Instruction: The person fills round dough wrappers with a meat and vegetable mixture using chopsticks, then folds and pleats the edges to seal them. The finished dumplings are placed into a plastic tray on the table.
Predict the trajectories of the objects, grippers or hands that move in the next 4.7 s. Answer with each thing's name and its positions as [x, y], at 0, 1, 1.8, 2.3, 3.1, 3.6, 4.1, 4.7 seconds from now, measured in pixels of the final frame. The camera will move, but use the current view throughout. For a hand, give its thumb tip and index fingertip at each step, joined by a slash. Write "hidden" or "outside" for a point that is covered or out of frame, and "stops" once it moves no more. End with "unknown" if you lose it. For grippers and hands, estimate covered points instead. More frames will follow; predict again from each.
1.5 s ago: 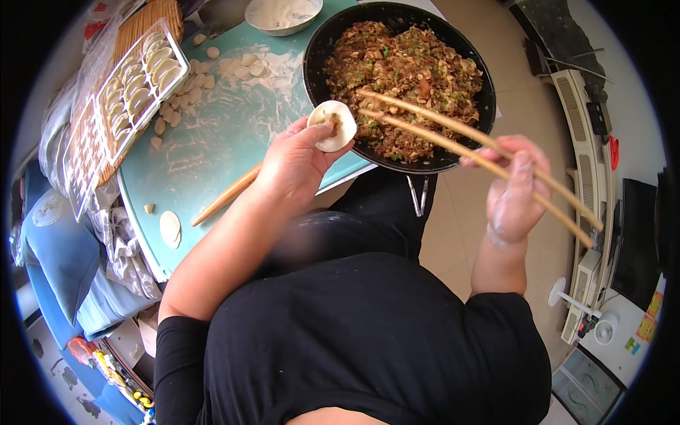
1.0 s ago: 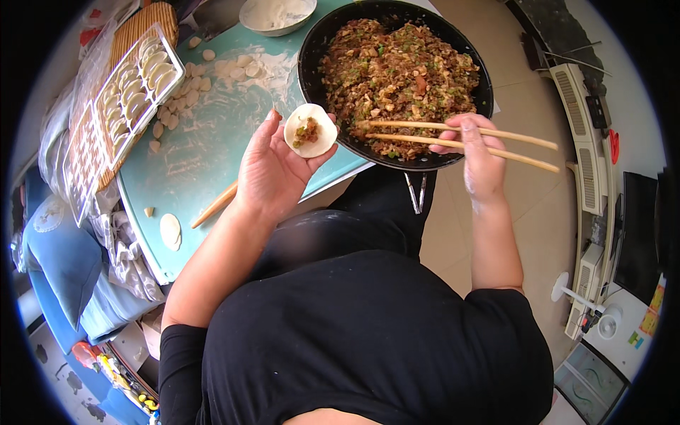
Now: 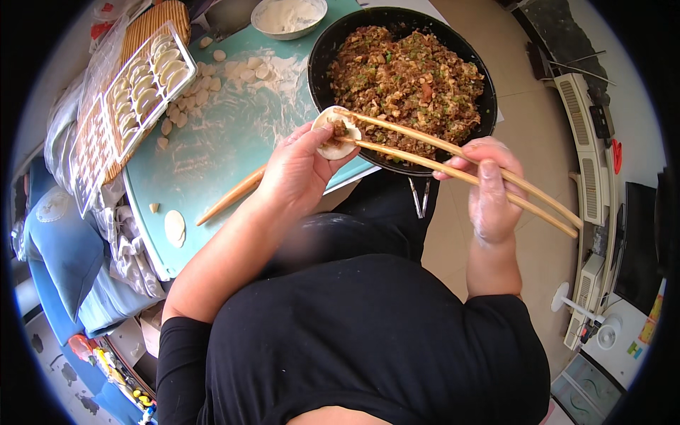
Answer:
pair of long wooden chopsticks: [463, 165] [487, 161] [449, 156] [417, 203] [411, 173] [363, 149] [358, 143] [333, 153]
dumpling wrapper with filling: [337, 133] [323, 134] [326, 153] [323, 151] [280, 162] [256, 179] [247, 210] [256, 216]
left hand: [323, 119]/[343, 113] [302, 122]/[328, 115] [301, 134]/[327, 133] [297, 139]/[323, 132] [246, 152]/[285, 137] [217, 170]/[257, 152] [202, 187]/[256, 178] [209, 191]/[264, 181]
right hand: [494, 158]/[469, 150] [514, 152]/[490, 145] [452, 141]/[436, 138] [419, 205]/[415, 194] [489, 174]/[451, 162] [438, 114]/[403, 124] [414, 62]/[387, 96] [370, 73]/[350, 107]

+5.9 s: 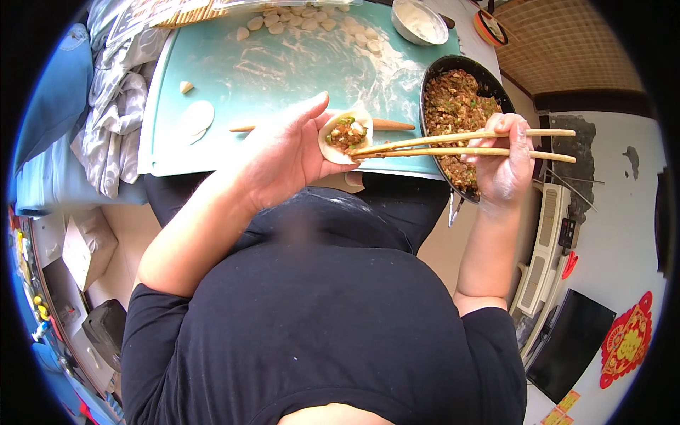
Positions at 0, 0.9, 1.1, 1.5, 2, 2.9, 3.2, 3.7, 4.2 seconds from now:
pair of long wooden chopsticks: [463, 143] [446, 133] [441, 134] [449, 139] [496, 197] [477, 202] stops
left hand: [321, 90]/[365, 117] [315, 93]/[356, 112] [310, 89]/[353, 109] [309, 86]/[356, 103] [317, 92]/[350, 105] [330, 101]/[374, 115] [319, 100]/[365, 111] [321, 107]/[367, 122] [318, 104]/[364, 119]
right hand: [524, 124]/[502, 130] [508, 123]/[485, 125] [503, 125]/[481, 127] [506, 137]/[486, 136] [504, 184]/[494, 180] [377, 169]/[384, 158] [374, 169]/[381, 158] [372, 151]/[366, 134] [388, 154]/[371, 131]

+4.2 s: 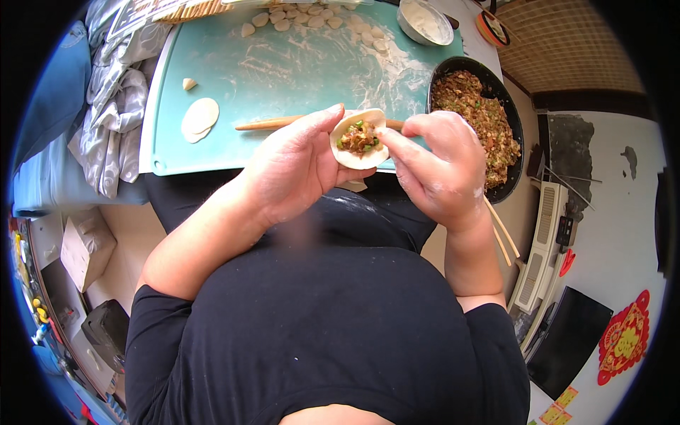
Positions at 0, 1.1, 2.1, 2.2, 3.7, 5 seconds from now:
left hand: [333, 104]/[376, 120] [335, 108]/[376, 122] [323, 95]/[372, 111] [323, 95]/[372, 111] [334, 109]/[365, 110] [364, 163]/[363, 102]
right hand: [401, 156]/[386, 133] [388, 146]/[389, 137] [403, 144]/[382, 128] [403, 143]/[383, 127] [368, 156]/[367, 145] [375, 149]/[373, 133]

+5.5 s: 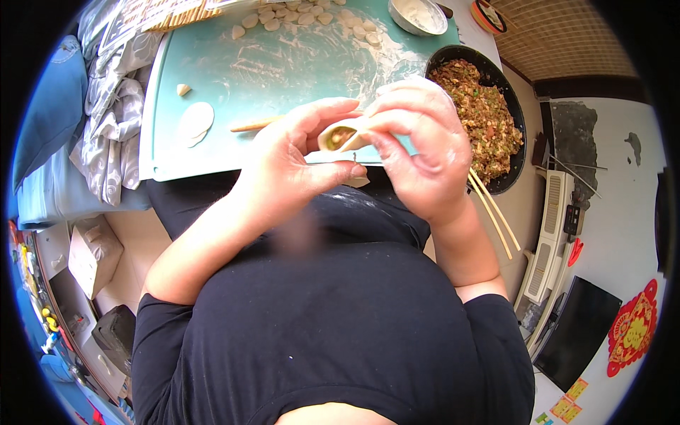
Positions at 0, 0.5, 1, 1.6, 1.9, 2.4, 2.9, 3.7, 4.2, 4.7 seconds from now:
dumpling wrapper with filling: [345, 136] [478, 113] [506, 146] [459, 129] [425, 116] [404, 120] [399, 119] [394, 134] [388, 143] [378, 148]
left hand: [361, 166]/[354, 108] [396, 123]/[384, 116] [448, 98]/[450, 96] [459, 148]/[465, 114] [424, 132]/[425, 97] [403, 143]/[404, 99] [394, 142]/[394, 97] [394, 155]/[398, 111] [393, 163]/[400, 117] [389, 164]/[394, 97]
right hand: [374, 132]/[377, 123] [496, 116]/[496, 109] [515, 152]/[515, 150] [479, 137]/[480, 130] [475, 134]/[468, 122] [422, 139]/[424, 127] [422, 134]/[428, 115] [425, 139]/[430, 125] [418, 144]/[422, 134] [400, 156]/[401, 132]

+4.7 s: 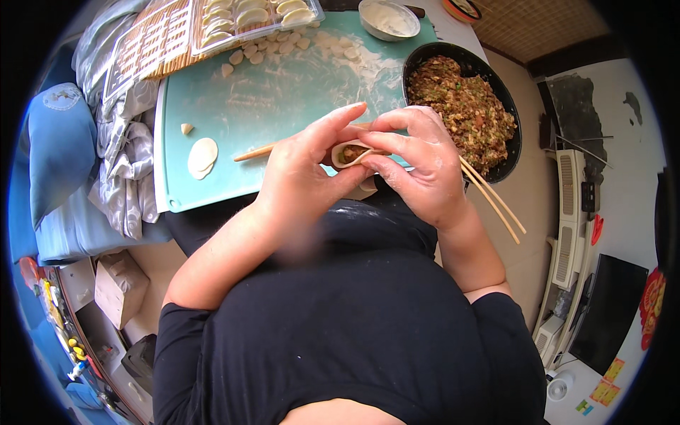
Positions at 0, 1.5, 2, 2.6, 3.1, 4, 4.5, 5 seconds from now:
dumpling wrapper with filling: [353, 155] [356, 160] [357, 154] [361, 155] [347, 165] [320, 143] [314, 143] [310, 145]
left hand: [368, 168]/[359, 107] [374, 176]/[374, 149] [373, 172]/[373, 157] [367, 171]/[371, 156] [349, 160]/[359, 156] [314, 141]/[322, 127] [313, 144]/[313, 124] [319, 156]/[310, 124]
right hand: [374, 159]/[369, 137] [372, 162]/[366, 147] [368, 155]/[360, 142] [367, 142]/[363, 135] [349, 134]/[348, 130] [339, 142]/[344, 152] [348, 147]/[352, 140] [348, 153]/[350, 145]

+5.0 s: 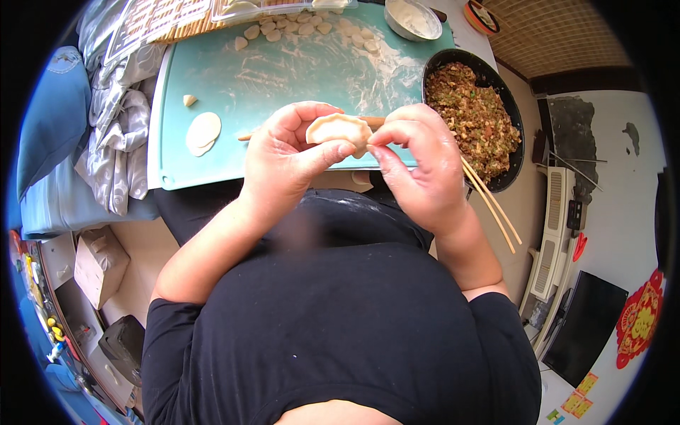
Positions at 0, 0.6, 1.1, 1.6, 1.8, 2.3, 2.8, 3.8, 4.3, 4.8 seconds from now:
dumpling wrapper with filling: [339, 133] [345, 133] [341, 132] [330, 130] [323, 132] [330, 120] [335, 126] [498, 168] [491, 159] [475, 142]
left hand: [347, 146]/[339, 111] [354, 145]/[345, 112] [348, 141]/[339, 112] [335, 139]/[328, 112] [328, 137]/[323, 112] [325, 121]/[333, 101] [329, 119]/[341, 103] [463, 99]/[449, 107] [449, 111]/[443, 103] [453, 139]/[463, 130]
right hand: [378, 147]/[384, 139] [383, 146]/[384, 135] [438, 114]/[438, 116] [458, 98]/[461, 107] [462, 92]/[465, 103] [361, 139]/[367, 140] [373, 108]/[351, 115] [511, 174]/[500, 159] [503, 166]/[492, 153] [488, 145]/[472, 131]

